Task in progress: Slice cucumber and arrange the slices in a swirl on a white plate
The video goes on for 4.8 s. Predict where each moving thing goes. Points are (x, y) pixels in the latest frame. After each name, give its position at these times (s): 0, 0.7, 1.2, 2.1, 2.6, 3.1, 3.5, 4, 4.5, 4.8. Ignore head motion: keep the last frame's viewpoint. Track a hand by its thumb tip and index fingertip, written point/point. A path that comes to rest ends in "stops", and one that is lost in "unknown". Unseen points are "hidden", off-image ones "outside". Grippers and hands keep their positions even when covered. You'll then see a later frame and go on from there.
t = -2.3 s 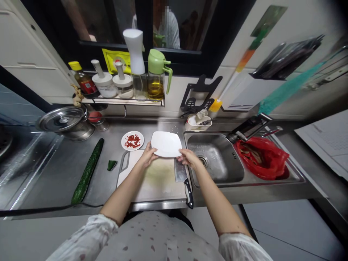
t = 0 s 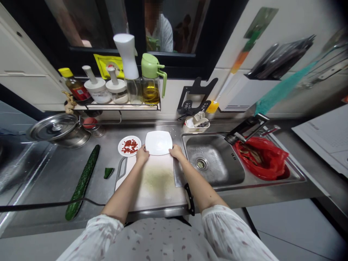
black-handled kitchen knife: (180, 181) (180, 181) (180, 181) (183, 188) (183, 191) (180, 187) (184, 183) (155, 197) (152, 194) (151, 193)
short cucumber end piece: (109, 173) (109, 173) (109, 173) (107, 172) (140, 180) (146, 181) stops
left hand: (147, 153)/(147, 147) (147, 152)/(146, 146) (139, 163)/(138, 158) (111, 171)/(104, 168) (143, 183)/(141, 176) (149, 184)/(147, 177) stops
right hand: (170, 150)/(171, 148) (170, 149)/(172, 147) (181, 165)/(182, 162) (182, 183)/(187, 182) (182, 183)/(187, 183) (182, 180)/(184, 179) (180, 174)/(180, 173) (162, 190)/(163, 189) (160, 191)/(161, 189) (160, 192)/(161, 190)

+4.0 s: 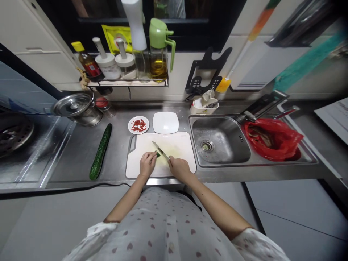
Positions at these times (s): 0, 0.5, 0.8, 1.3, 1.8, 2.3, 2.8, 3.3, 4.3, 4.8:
right hand: (170, 161)/(170, 161) (168, 162)/(168, 162) (168, 163)/(168, 162) (168, 164)/(166, 163) (167, 163)/(165, 163) (166, 161)/(164, 161) (166, 161)/(164, 161) (167, 161)/(165, 161) (165, 160)/(163, 160) (165, 159)/(163, 159)

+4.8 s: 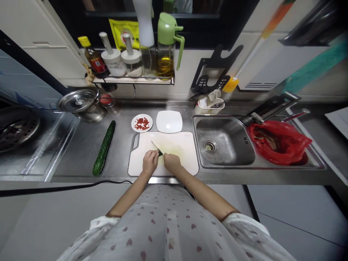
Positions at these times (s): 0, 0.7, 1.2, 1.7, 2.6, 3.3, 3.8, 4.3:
black-handled kitchen knife: (160, 151) (171, 154) (172, 154) (177, 158) (183, 152) (182, 152) (181, 150) (174, 153)
thin cucumber slice: hidden hidden (170, 150) (169, 151) (149, 140) (145, 137) stops
left hand: (158, 154)/(159, 153) (158, 154)/(159, 151) (155, 154)/(153, 147) (171, 152)/(171, 148) (148, 140)/(147, 139) (141, 137)/(141, 135) (144, 139)/(145, 138) (155, 154)/(156, 152)
right hand: (167, 159)/(165, 159) (178, 163)/(175, 159) (178, 164)/(177, 158) (180, 164)/(177, 157) (189, 163)/(188, 156) (188, 160)/(187, 156) (187, 160)/(186, 158) (181, 162)/(181, 162)

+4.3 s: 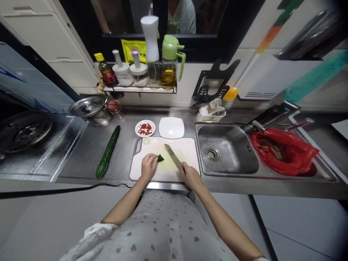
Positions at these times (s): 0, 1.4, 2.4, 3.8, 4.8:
black-handled kitchen knife: (176, 159) (167, 162) (166, 159) stops
right hand: (182, 168)/(182, 168) (176, 172)/(175, 172) (174, 171)/(171, 170) stops

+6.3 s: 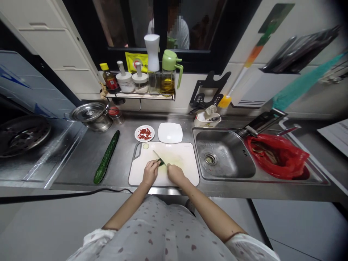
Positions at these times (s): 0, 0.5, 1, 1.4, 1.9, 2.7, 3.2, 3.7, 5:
black-handled kitchen knife: (162, 160) (167, 162) (172, 163) (175, 165) (174, 166) (178, 165) (179, 164) (180, 162) (165, 164)
thin cucumber slice: hidden hidden (168, 157) (167, 158) (163, 154) (148, 146) stops
left hand: (158, 165)/(161, 162) (157, 164)/(160, 161) (154, 160)/(153, 154) (168, 160)/(166, 154) (162, 155)/(164, 150) (147, 147)/(144, 139) (149, 148)/(146, 146) (151, 153)/(151, 150) (159, 164)/(161, 162)
right hand: (171, 169)/(168, 169) (174, 170)/(174, 171) (179, 172)/(178, 165) (179, 174)/(178, 164) (179, 175)/(177, 166) (185, 174)/(184, 167) (186, 174)/(186, 169) (185, 170)/(185, 171) (172, 173)/(173, 174)

